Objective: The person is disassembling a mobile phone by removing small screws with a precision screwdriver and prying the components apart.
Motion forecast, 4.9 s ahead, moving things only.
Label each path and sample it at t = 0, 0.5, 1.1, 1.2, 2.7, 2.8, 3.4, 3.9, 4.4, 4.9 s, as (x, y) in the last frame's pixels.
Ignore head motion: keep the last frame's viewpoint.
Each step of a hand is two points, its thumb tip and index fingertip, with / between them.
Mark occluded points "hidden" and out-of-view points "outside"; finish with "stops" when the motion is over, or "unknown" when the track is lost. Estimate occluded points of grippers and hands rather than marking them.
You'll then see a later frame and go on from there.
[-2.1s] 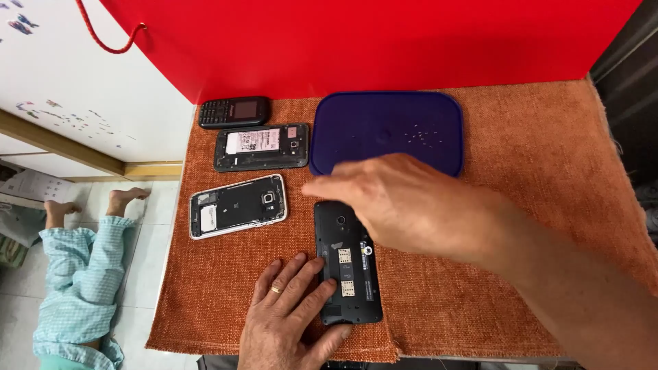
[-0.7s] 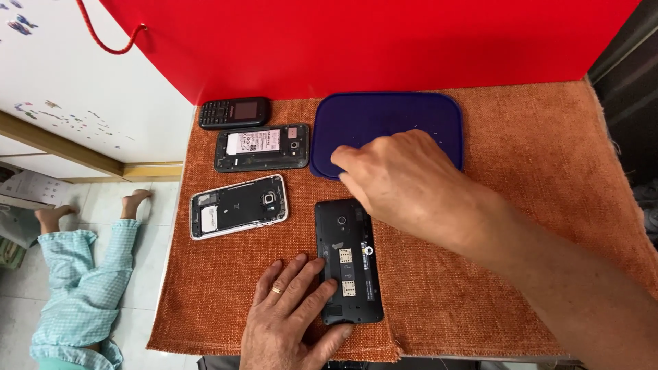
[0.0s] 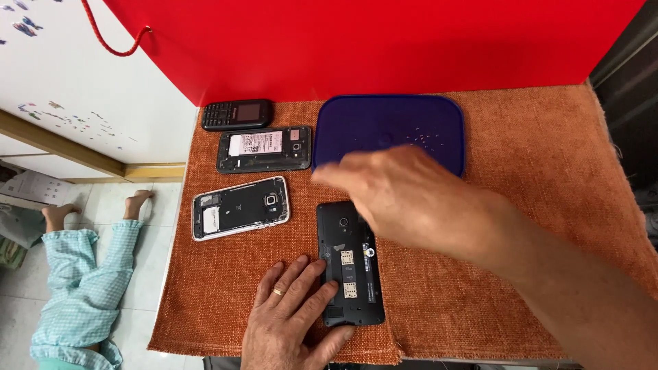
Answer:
right hand: (357, 177)/(315, 173) (355, 173)/(354, 169) (355, 176)/(353, 174) (354, 175)/(331, 163) (352, 167)/(329, 155) (365, 173)/(330, 165) (361, 173)/(346, 162) (368, 202)/(313, 196) (359, 178)/(355, 178) (371, 211)/(318, 192)

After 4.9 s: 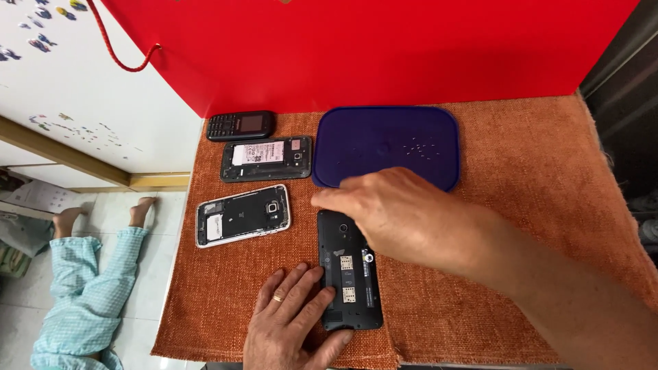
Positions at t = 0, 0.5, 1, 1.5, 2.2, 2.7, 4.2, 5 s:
right hand: (369, 217)/(318, 199) (356, 185)/(352, 183) (366, 214)/(313, 198) (361, 180)/(347, 176) (359, 184)/(327, 168) (367, 206)/(318, 202) (354, 200)/(341, 194) (358, 194)/(350, 194)

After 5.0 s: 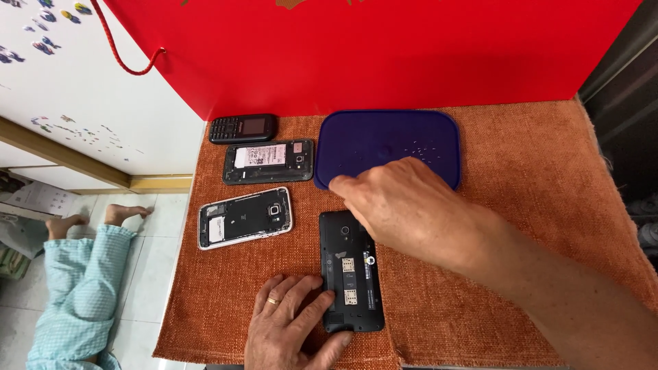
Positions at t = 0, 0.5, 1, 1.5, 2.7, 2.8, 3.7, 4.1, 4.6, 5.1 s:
precision screwdriver: hidden hidden hidden hidden hidden hidden hidden hidden (364, 196) (350, 186)
left hand: (352, 337)/(330, 302) (351, 330)/(330, 294) (355, 339)/(335, 295) (355, 339)/(335, 298) (343, 329)/(325, 292) (342, 328)/(325, 293) (382, 339)/(382, 305) (383, 343)/(380, 309) (380, 345)/(378, 311) (368, 342)/(352, 302)
right hand: (358, 196)/(351, 197) (367, 215)/(318, 201) (359, 215)/(316, 202) (359, 196)/(332, 181) (352, 203)/(330, 194) (343, 190)/(341, 187) (359, 189)/(346, 169) (363, 181)/(348, 170) (366, 200)/(345, 186) (362, 202)/(326, 164)

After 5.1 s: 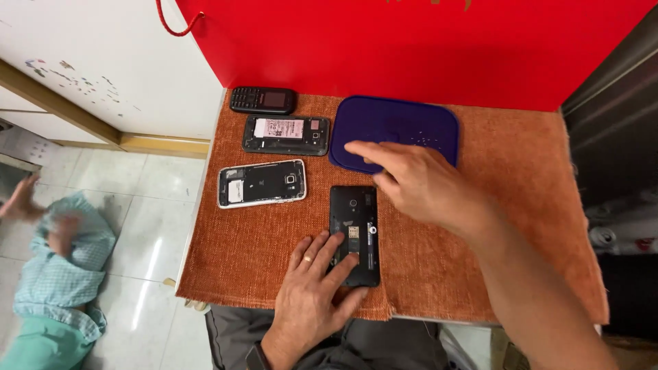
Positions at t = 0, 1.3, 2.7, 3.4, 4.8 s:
precision screwdriver: (369, 162) (377, 176) (383, 178) (385, 178) (380, 170)
left hand: (364, 290)/(354, 258) (346, 280)/(334, 250) (343, 275)/(333, 252) stops
right hand: (378, 177)/(351, 141) (383, 174)/(348, 147) (381, 175)/(365, 155) (379, 173)/(364, 155) (382, 167)/(365, 149)

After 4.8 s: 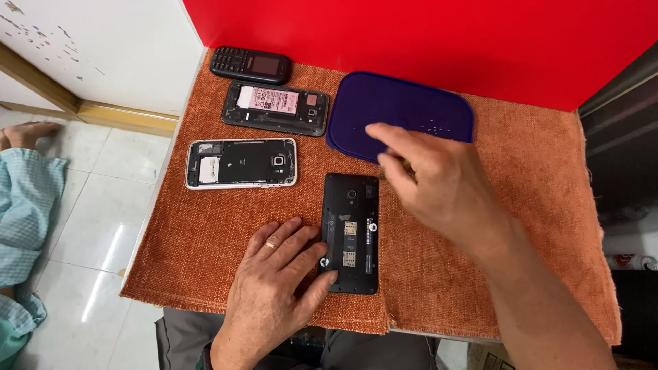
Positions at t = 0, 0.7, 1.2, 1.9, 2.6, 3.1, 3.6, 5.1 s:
right hand: (391, 150)/(373, 127) (392, 153)/(370, 132) (392, 172)/(349, 140) (387, 176)/(356, 139) (392, 170)/(352, 134) (390, 158)/(375, 138) (391, 159)/(365, 129) (393, 169)/(355, 132)

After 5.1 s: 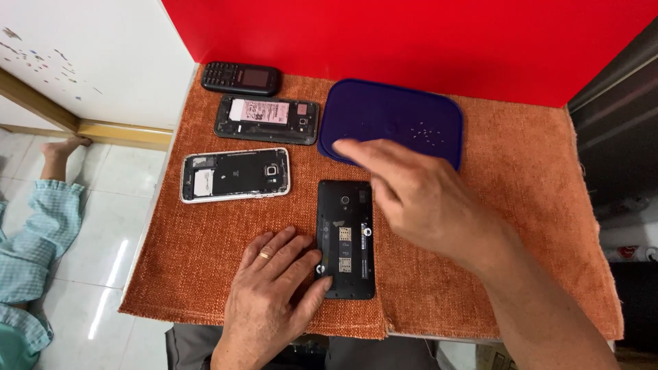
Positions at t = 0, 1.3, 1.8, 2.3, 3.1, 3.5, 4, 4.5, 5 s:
precision screwdriver: hidden hidden hidden (370, 165) (369, 164) (372, 167) (375, 170) (379, 174) (389, 171)
right hand: (380, 174)/(340, 140) (377, 165)/(362, 142) (370, 170)/(351, 141) (376, 160)/(355, 137) (377, 165)/(353, 139) (379, 171)/(346, 140) (374, 172)/(355, 141) (379, 173)/(356, 136) (384, 173)/(365, 137)

